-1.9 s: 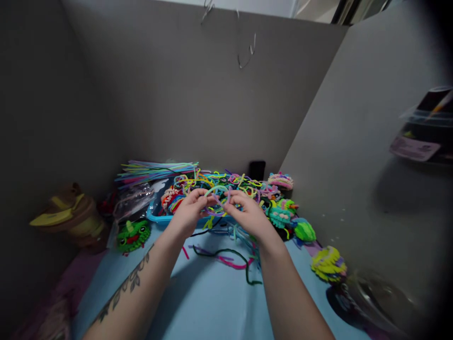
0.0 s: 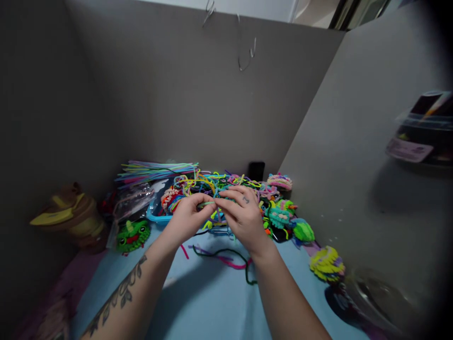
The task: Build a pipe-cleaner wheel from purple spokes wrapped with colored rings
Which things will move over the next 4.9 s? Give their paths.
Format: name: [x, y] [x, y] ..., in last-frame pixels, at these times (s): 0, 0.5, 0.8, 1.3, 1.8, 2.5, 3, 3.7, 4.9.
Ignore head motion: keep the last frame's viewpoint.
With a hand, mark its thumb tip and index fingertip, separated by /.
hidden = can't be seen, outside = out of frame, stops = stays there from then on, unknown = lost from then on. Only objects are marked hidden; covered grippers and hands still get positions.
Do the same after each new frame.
purple, mint and yellow pipe-cleaner wheel: [212, 206] [217, 212] [218, 211] [218, 212] [222, 211] [218, 198] [220, 206] [221, 203] [215, 194]
left hand: [217, 206]/[217, 208] [218, 204]/[218, 212] [220, 204]/[218, 211] [220, 205]/[219, 212] [221, 206]/[223, 208] [204, 192]/[204, 191] [211, 195]/[209, 199] [219, 207]/[213, 198] [209, 197]/[203, 193]
right hand: [223, 207]/[212, 202] [219, 208]/[213, 206] [224, 204]/[219, 202] [225, 204]/[217, 205] [229, 201]/[225, 207] [236, 194]/[231, 192] [230, 217]/[226, 211] [229, 202]/[230, 201] [224, 199]/[225, 199]

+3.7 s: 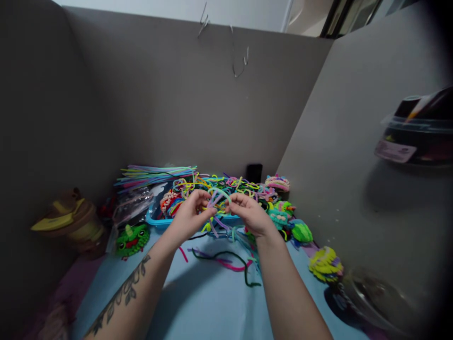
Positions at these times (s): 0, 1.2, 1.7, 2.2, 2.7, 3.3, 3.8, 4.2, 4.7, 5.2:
purple, mint and yellow pipe-cleaner wheel: [219, 205] [213, 196] [214, 198] [215, 197] [225, 191] [217, 197] stops
left hand: [217, 209]/[211, 200] [207, 200]/[202, 196] [208, 201]/[204, 198] [205, 199]/[202, 194] [199, 193]/[198, 184] [197, 195]/[195, 198] [195, 195]/[190, 198] [189, 198]/[187, 197] [184, 199]/[184, 198] [191, 200]/[195, 197]
right hand: [227, 204]/[228, 203] [222, 201]/[223, 202] [219, 210]/[223, 196] [225, 199]/[230, 197] [240, 195]/[248, 190] [231, 201]/[235, 193] [234, 201]/[238, 192] [234, 201]/[237, 192] stops

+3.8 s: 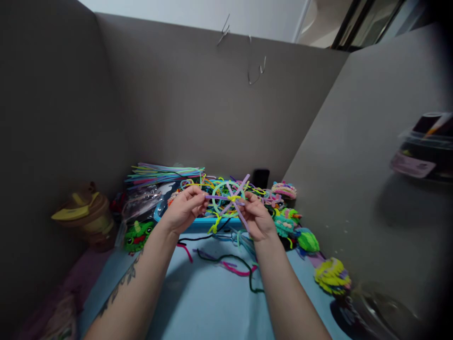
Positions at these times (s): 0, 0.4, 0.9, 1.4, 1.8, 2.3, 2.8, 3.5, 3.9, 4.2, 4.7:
purple, mint and yellow pipe-cleaner wheel: [229, 197] [227, 199] [229, 198] [228, 198] [226, 204] [220, 211] [219, 209] [220, 199] [222, 204] [223, 205] [218, 211]
left hand: [207, 195]/[201, 198] [202, 198]/[198, 197] [197, 198]/[195, 198] [203, 200]/[206, 197] [206, 205]/[212, 201] [200, 214]/[201, 214] [201, 211]/[199, 211] [205, 198]/[205, 193] [206, 204]/[205, 189] [208, 207]/[209, 193] [207, 195]/[212, 190]
right hand: [244, 203]/[247, 195] [244, 204]/[247, 195] [245, 205]/[247, 195] [245, 207]/[247, 196] [244, 210]/[243, 197] [236, 212]/[237, 201] [233, 212]/[233, 201] [236, 209]/[237, 199] [237, 207]/[239, 198] [238, 209]/[241, 198] [233, 212]/[236, 203]

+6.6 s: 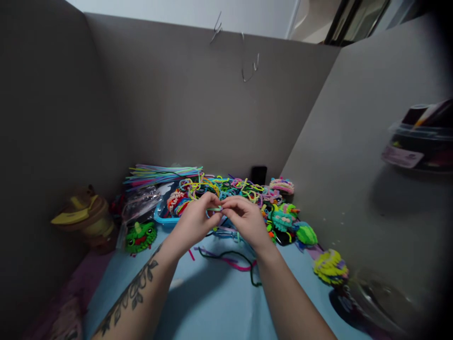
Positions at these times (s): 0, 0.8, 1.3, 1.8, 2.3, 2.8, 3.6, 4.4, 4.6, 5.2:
purple, mint and yellow pipe-cleaner wheel: [217, 213] [221, 214] [221, 215] [222, 213] [222, 214] [221, 213] [220, 211] [224, 221] [222, 222] [226, 216]
left hand: [219, 215]/[220, 207] [219, 213]/[221, 216] [220, 215]/[221, 220] [221, 211]/[222, 216] [221, 211]/[222, 213] [219, 212]/[219, 213] [214, 199]/[214, 207] [223, 207]/[219, 216] [224, 206]/[221, 215] [220, 200]/[220, 201]
right hand: [225, 209]/[222, 210] [225, 208]/[222, 213] [226, 208]/[225, 214] [227, 207]/[222, 207] [227, 208]/[220, 210] [227, 208]/[225, 215] [231, 199]/[226, 205] [228, 206]/[228, 211] [226, 208]/[231, 215] [233, 203]/[235, 209]

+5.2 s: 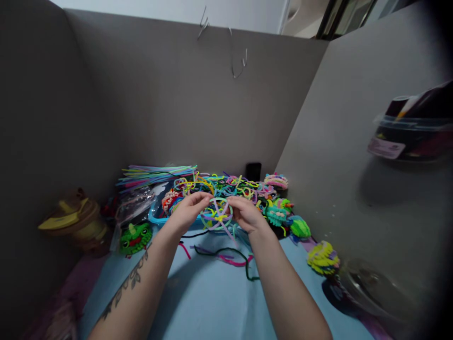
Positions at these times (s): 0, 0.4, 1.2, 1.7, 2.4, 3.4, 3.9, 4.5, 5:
purple, mint and yellow pipe-cleaner wheel: [219, 213] [217, 222] [218, 220] [219, 221] [223, 198] [210, 204] [211, 200] [219, 191] [215, 193]
left hand: [212, 198]/[213, 199] [218, 209]/[215, 215] [218, 207]/[215, 217] [217, 210]/[217, 217] [215, 201]/[210, 191] [214, 196]/[210, 204] [212, 195]/[211, 192] [208, 198]/[204, 192] [204, 194]/[204, 195]
right hand: [226, 201]/[228, 207] [218, 207]/[222, 213] [220, 203]/[217, 207] [222, 206]/[219, 212] [235, 188]/[236, 197] [213, 210]/[210, 206] [216, 201]/[215, 207] [229, 193]/[227, 197] [223, 196]/[223, 202]

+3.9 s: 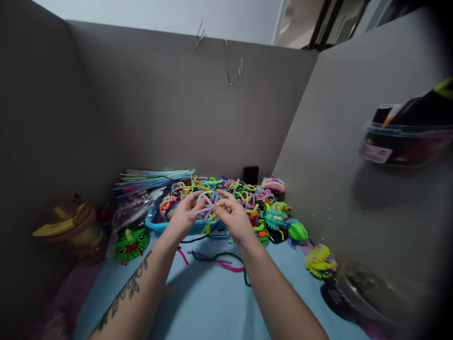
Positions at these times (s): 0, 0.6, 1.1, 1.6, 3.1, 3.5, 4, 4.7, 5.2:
purple, mint and yellow pipe-cleaner wheel: [209, 204] [216, 196] [213, 197] [210, 204] [207, 203] [206, 202] [207, 202] [209, 201] [208, 192]
left hand: [209, 200]/[209, 196] [205, 202]/[201, 197] [201, 198]/[201, 200] [202, 203]/[199, 199] [197, 205]/[198, 196] [195, 206]/[197, 198] [195, 204]/[197, 197] [199, 205]/[200, 198] [199, 202]/[194, 196]
right hand: [213, 206]/[212, 211] [226, 197]/[225, 201] [220, 201]/[220, 207] [219, 201]/[217, 207] [222, 205]/[224, 199] [220, 203]/[223, 202] [221, 202]/[225, 202] [223, 199]/[226, 202] [217, 207]/[218, 200]

